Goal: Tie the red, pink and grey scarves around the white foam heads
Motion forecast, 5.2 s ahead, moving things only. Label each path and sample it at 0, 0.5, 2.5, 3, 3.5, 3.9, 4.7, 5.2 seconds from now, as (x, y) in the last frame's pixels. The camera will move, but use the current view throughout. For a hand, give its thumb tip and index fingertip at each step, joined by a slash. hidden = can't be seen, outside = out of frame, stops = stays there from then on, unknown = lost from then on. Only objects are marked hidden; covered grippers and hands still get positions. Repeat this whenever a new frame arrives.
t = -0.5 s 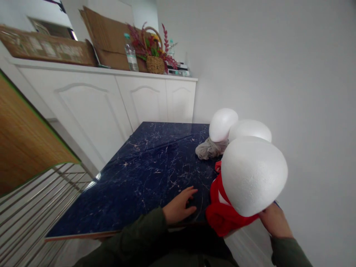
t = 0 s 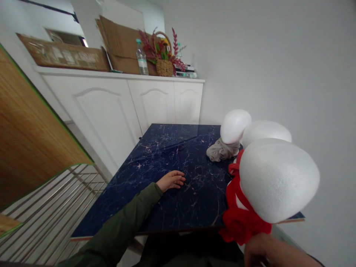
red scarf: (240, 217) (240, 217) (240, 217) (246, 215) (202, 193) (188, 187) (187, 177) (185, 180)
white foam head: (276, 182) (276, 182) (276, 182) (276, 179) (214, 139) (193, 138) stops
left hand: (184, 178)/(183, 176) (185, 184)/(184, 182) (190, 185)/(192, 181) (251, 230)/(236, 192) (202, 176)/(194, 154) (186, 167)/(183, 154) (174, 167)/(171, 159) (171, 172)/(172, 168)
right hand: (253, 263)/(249, 266) (182, 201)/(182, 202) unknown

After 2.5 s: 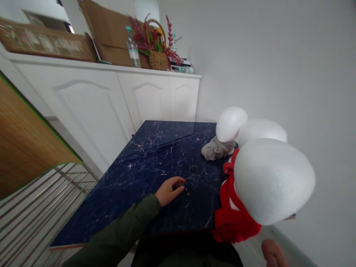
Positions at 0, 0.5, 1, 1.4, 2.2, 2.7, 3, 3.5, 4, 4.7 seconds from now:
red scarf: (234, 217) (240, 218) (195, 196) (182, 188) (181, 177) (178, 181) (185, 181) (201, 185) (200, 182) (202, 188)
white foam head: (271, 182) (271, 181) (209, 138) (187, 137) stops
left hand: (184, 187)/(185, 182) (245, 234)/(231, 193) (196, 177)/(188, 154) (180, 167)/(177, 153) (168, 167)/(165, 158) (164, 172)/(166, 168) (143, 167)/(147, 162) (159, 173)/(160, 172) (152, 154)/(147, 155) (183, 161)/(179, 150)

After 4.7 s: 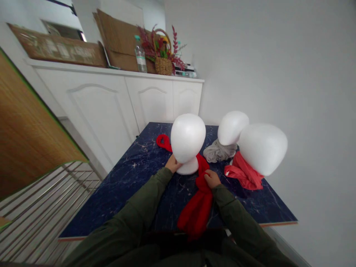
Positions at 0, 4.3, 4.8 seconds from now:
red scarf: (202, 189) (170, 145) (170, 145)
pink scarf: (244, 173) (167, 201) hidden
white foam head: (187, 141) (141, 124) (141, 124)
left hand: (184, 162)/(181, 151) (153, 145)/(155, 145) unknown

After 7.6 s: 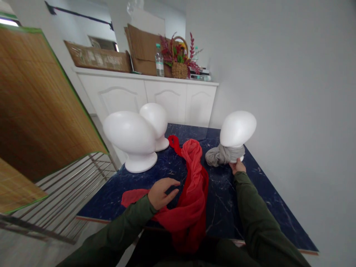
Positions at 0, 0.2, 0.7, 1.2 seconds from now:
grey scarf: (222, 155) (222, 159) (218, 166) (205, 157)
white foam head: (238, 131) (251, 135) (247, 138) (240, 138)
left hand: (176, 190)/(180, 184) (192, 191)/(195, 185) (201, 163)/(203, 165) (180, 123)/(183, 124)
right hand: (239, 157)/(235, 157) (238, 164)/(233, 162) (233, 171)/(230, 167) (231, 170)/(226, 168)

